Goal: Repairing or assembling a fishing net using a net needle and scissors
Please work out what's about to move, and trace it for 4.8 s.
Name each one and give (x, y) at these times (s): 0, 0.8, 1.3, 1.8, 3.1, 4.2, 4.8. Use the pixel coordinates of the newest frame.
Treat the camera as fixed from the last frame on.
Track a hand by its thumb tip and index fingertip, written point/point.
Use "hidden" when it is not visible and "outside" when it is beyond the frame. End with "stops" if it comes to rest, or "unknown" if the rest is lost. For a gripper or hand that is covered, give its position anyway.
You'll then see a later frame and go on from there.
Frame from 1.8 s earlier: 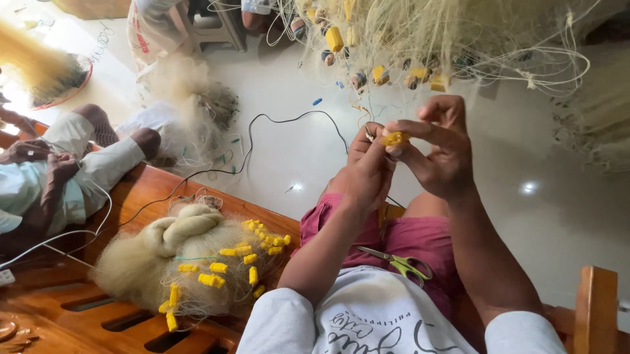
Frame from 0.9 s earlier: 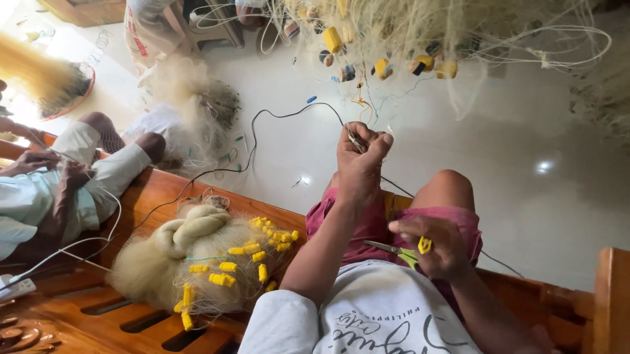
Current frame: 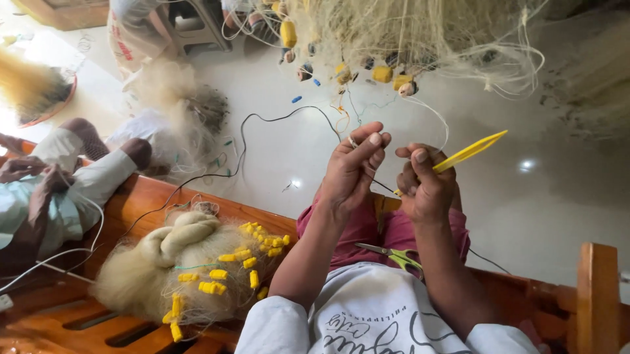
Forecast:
yellow netting needle: (451, 162) (459, 175) (454, 179) (459, 179) (446, 158) (383, 185) (494, 194)
white fishing net cord: (382, 145) (396, 165) (395, 174) (394, 175) (370, 163) (369, 167) (376, 156)
left hand: (376, 141)/(378, 128) (388, 143)/(392, 146) (409, 191)/(394, 151) (417, 201)/(388, 154) (364, 164)/(356, 150) (377, 173)/(382, 160) (377, 157)/(373, 149)
right hand: (418, 151)/(412, 145) (427, 165)/(420, 159) (420, 167)/(412, 171) (423, 164)/(419, 158) (418, 164)/(420, 147) (388, 195)/(386, 172) (475, 213)/(475, 202)

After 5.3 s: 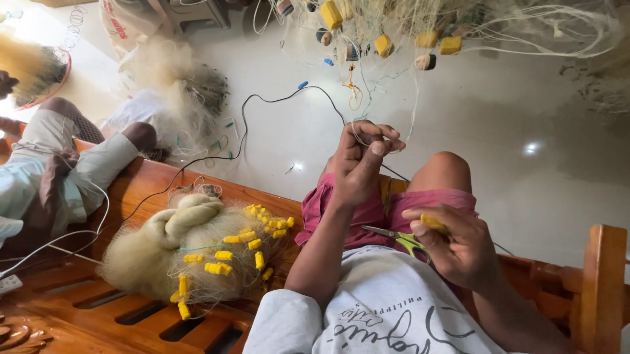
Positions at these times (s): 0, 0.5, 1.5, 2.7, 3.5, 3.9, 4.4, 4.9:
yellow netting needle: (435, 225) (422, 205) (404, 128) (448, 104) (448, 77) (431, 179) (415, 246) (396, 245)
white fishing net cord: (382, 144) (377, 154) (374, 155) (374, 169) (367, 165) (365, 166) (370, 169) (372, 168)
left hand: (380, 142)/(377, 129) (385, 147)/(380, 139) (390, 154)/(380, 137) (390, 165)/(379, 152) (386, 163)/(377, 153) (383, 164)/(377, 151) (387, 164)/(382, 148) (383, 167)/(367, 165)
right hand: (417, 227)/(408, 219) (434, 211)/(416, 183) (413, 135)/(396, 119) (422, 115)/(404, 115) (416, 85)/(402, 91) (406, 183)/(391, 176) (393, 241)/(376, 234) (374, 242)/(359, 224)

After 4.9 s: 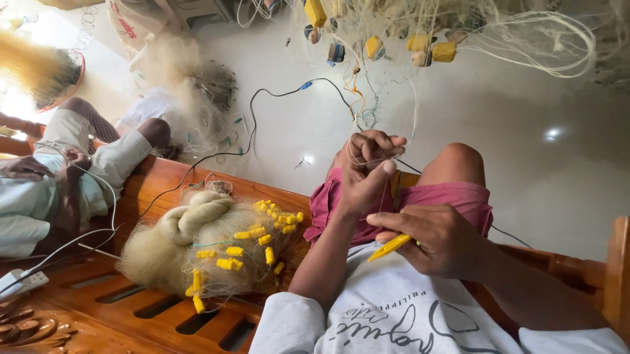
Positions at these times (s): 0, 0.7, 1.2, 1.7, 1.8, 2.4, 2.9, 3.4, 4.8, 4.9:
yellow netting needle: (402, 241) (400, 241) (403, 228) (475, 137) (473, 137) (397, 147) (525, 161) (463, 221) (468, 116) (447, 125)
white fishing net cord: (378, 160) (366, 151) (357, 148) (361, 153) (361, 154) (382, 135) (378, 141) (383, 141) (364, 139) (373, 134)
left hand: (390, 159)/(373, 157) (391, 156)/(362, 150) (367, 139)/(359, 150) (379, 145)/(373, 165) (379, 148)/(374, 168) (394, 142)/(392, 159) (393, 139)/(407, 154) (414, 136)/(387, 154) (385, 132)/(385, 152) (393, 130)/(389, 151)
right hand: (379, 238)/(364, 220) (383, 237)/(369, 215) (388, 240)/(379, 198) (449, 140)/(449, 134) (445, 140)/(447, 134) (400, 153)/(400, 130) (513, 173)/(515, 152) (444, 224)/(437, 214) (439, 123)/(449, 114) (433, 140)/(439, 109)

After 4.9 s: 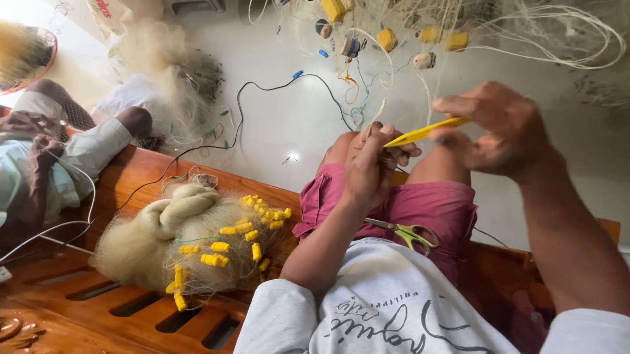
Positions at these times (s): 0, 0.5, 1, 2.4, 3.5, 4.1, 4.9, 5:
yellow netting needle: (443, 126) (557, 171) (459, 226) (429, 241) (606, 289) (549, 174) (495, 168) (490, 171)
green-handled scissors: (403, 231) (403, 231) (403, 231) (402, 240) (586, 265) (571, 145) (477, 152) (474, 153)
white fishing net cord: (369, 132) (392, 134) (403, 145) (413, 142) (408, 127) (401, 140) (401, 146) (401, 146)
left hand: (390, 129)/(385, 149) (414, 128)/(399, 146) (436, 140)/(404, 149) (430, 139)/(414, 154) (440, 129)/(415, 126) (454, 171)/(406, 147) (454, 163)/(415, 156) (455, 164)/(417, 157)
right hand: (429, 140)/(437, 109) (546, 188)/(525, 169) (444, 224)/(437, 213) (414, 251)/(417, 241) (550, 263)/(533, 265) (507, 174)/(529, 143) (462, 162)/(484, 139) (461, 164)/(479, 141)

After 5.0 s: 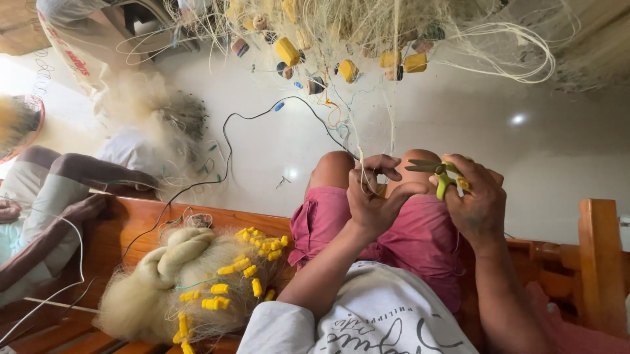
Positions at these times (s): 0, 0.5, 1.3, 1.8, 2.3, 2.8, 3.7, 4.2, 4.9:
yellow netting needle: (463, 184) (456, 189) (460, 232) (457, 224) (454, 221) (457, 222) (482, 173) (513, 174) (495, 170)
green-handled scissors: (441, 171) (436, 171) (440, 224) (441, 197) (439, 191) (444, 192) (492, 149) (526, 152) (506, 148)
white fishing net cord: (367, 177) (367, 178) (352, 159) (365, 171) (368, 174) (370, 180) (396, 163) (389, 152) (378, 165)
left hand: (422, 187)/(384, 186) (421, 191)/(386, 187) (368, 159)/(366, 161) (362, 169)/(369, 170) (367, 174)/(372, 176) (371, 180)/(378, 181) (387, 157)/(393, 140) (368, 129)/(371, 144) (369, 163)/(369, 163)
right hand: (434, 179)/(446, 156) (430, 178)/(440, 154) (439, 236)/(438, 206) (453, 221)/(455, 184) (455, 213)/(454, 177) (453, 206)/(455, 178) (434, 154)/(462, 142) (465, 153)/(494, 145) (448, 155)/(475, 144)

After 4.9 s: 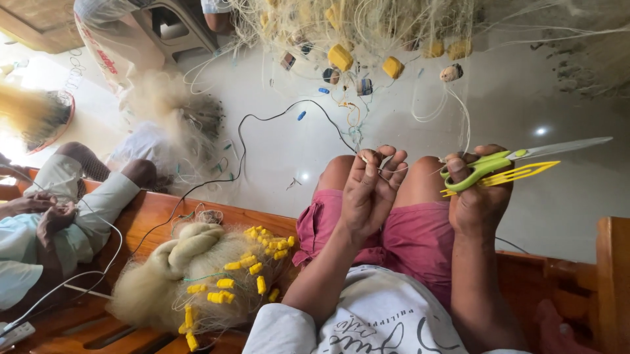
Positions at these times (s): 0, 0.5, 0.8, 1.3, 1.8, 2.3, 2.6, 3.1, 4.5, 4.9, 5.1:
yellow netting needle: (500, 178) (487, 171) (457, 216) (441, 220) (438, 217) (447, 221) (448, 227) (445, 228) (378, 146) (424, 165) (434, 170)
green-handled scissors: (512, 156) (493, 147) (441, 190) (419, 198) (416, 193) (425, 197) (428, 200) (426, 199) (407, 274) stops
white fishing net cord: (382, 167) (368, 181) (354, 188) (355, 186) (359, 185) (365, 184) (372, 188) (373, 190) (337, 168) (352, 171) (359, 169)
left hand: (374, 165)/(373, 165) (383, 188)/(374, 186) (369, 195)/(363, 193) (363, 189)/(356, 193) (375, 189)/(366, 193) (379, 187)/(373, 188) (386, 194)/(379, 195) (386, 196)/(378, 199) (319, 173)/(313, 167) (327, 164)/(318, 165) (333, 165)/(325, 166)
right hand: (453, 160)/(480, 151) (437, 158)/(463, 145) (439, 205)/(449, 170) (426, 212)/(422, 183) (423, 205)/(418, 180) (427, 208)/(429, 184) (427, 209)/(430, 184) (433, 206)/(426, 180) (375, 134)/(335, 130) (393, 154)/(389, 154) (413, 153)/(405, 158)

